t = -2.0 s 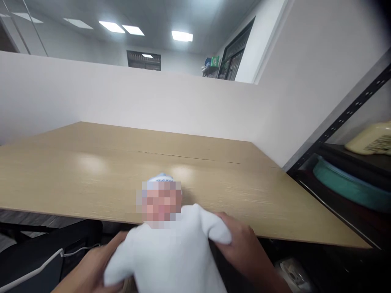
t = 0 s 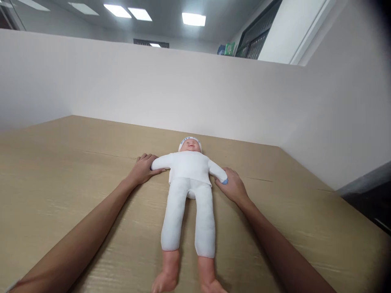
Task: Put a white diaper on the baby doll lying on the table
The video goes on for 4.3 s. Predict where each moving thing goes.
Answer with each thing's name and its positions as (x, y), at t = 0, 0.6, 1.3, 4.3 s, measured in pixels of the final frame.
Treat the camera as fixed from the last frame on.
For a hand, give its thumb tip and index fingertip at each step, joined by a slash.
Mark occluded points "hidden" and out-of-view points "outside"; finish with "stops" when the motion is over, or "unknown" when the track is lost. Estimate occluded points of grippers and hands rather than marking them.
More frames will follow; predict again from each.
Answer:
baby doll in white outfit: (190, 177) (190, 164) (190, 163) (191, 170)
left hand: (165, 169)/(159, 162) (164, 158)/(158, 151) (158, 161)/(156, 151) outside
right hand: (218, 178)/(218, 174) (214, 166)/(217, 162) (220, 170)/(218, 159) outside/(165, 269)

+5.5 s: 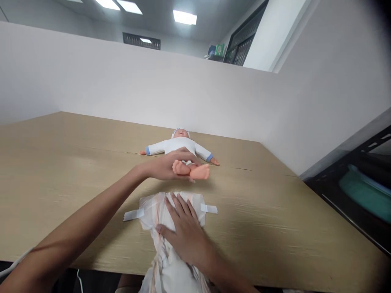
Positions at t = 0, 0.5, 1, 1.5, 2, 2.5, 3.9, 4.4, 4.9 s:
baby doll in white outfit: (181, 150) (178, 143) (176, 143) (180, 153) (180, 156) (179, 162) stops
white diaper: (171, 248) (176, 199) (177, 194) (179, 188) (179, 188) (178, 190) (179, 169) stops
left hand: (193, 180)/(201, 170) (190, 161)/(196, 147) (190, 164)/(196, 152) (181, 190)/(187, 174) (152, 200)/(166, 195) (163, 205)/(169, 193) (176, 149)/(166, 156) (175, 148)/(172, 157) (174, 148)/(171, 149)
right hand: (157, 225)/(164, 199) (164, 176)/(169, 162) unknown

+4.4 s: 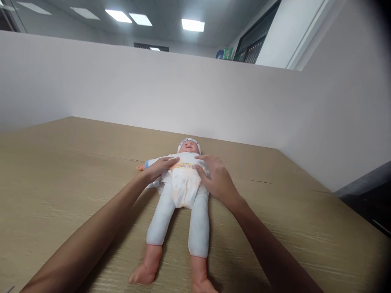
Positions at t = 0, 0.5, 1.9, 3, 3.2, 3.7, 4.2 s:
white diaper: (185, 184) (187, 185) (186, 189) (190, 190) (186, 188) stops
left hand: (182, 157)/(179, 166) (182, 157)/(178, 157) (207, 191)/(205, 174) (188, 173)/(189, 162) (162, 176)/(163, 170) (155, 180)/(150, 181) (156, 171)/(151, 181)
right hand: (198, 165)/(195, 159) (215, 181)/(211, 176) (206, 174)/(207, 180) (217, 187)/(208, 172) (216, 182)/(209, 168) (166, 175)/(165, 163) (162, 174)/(162, 177)

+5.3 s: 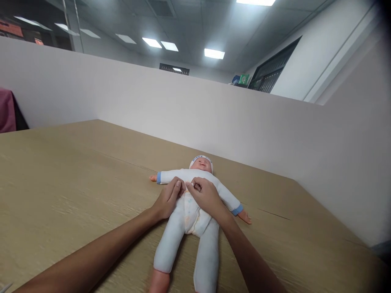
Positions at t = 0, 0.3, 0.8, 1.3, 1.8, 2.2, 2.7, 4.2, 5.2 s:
left hand: (181, 181)/(181, 191) (184, 183)/(183, 181) (178, 181)/(181, 179) (184, 204)/(193, 207) (189, 233)/(177, 227) (191, 229)/(179, 230) (189, 230)/(180, 227) (188, 208)/(185, 215) (184, 216)/(185, 214)
right hand: (187, 182)/(197, 191) (190, 181)/(199, 191) (194, 182)/(198, 182) (201, 203)/(205, 205) (204, 239)/(205, 244) (199, 237)/(199, 244) (198, 242)/(203, 234) (210, 222)/(206, 229) (209, 240)/(208, 235)

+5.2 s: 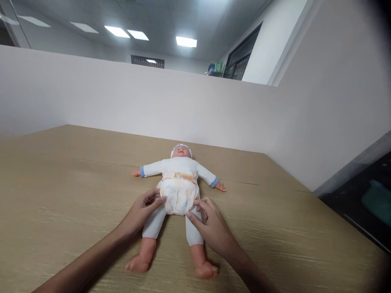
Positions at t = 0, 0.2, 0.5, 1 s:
left hand: (167, 195)/(169, 195) (155, 198)/(157, 190) (154, 183)/(159, 187) (152, 170)/(151, 167)
right hand: (191, 210)/(190, 207) (203, 212)/(200, 204) (195, 191)/(196, 175) (212, 181)/(216, 168)

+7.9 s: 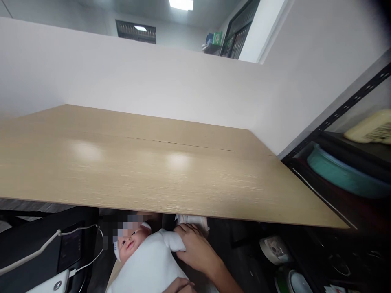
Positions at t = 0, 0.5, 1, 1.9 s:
baby doll in white outfit: (153, 275) (148, 267) (160, 264) (177, 221)
right hand: (180, 251)/(172, 236) (168, 241)/(166, 240) (203, 211)/(202, 213) (210, 201)/(213, 196)

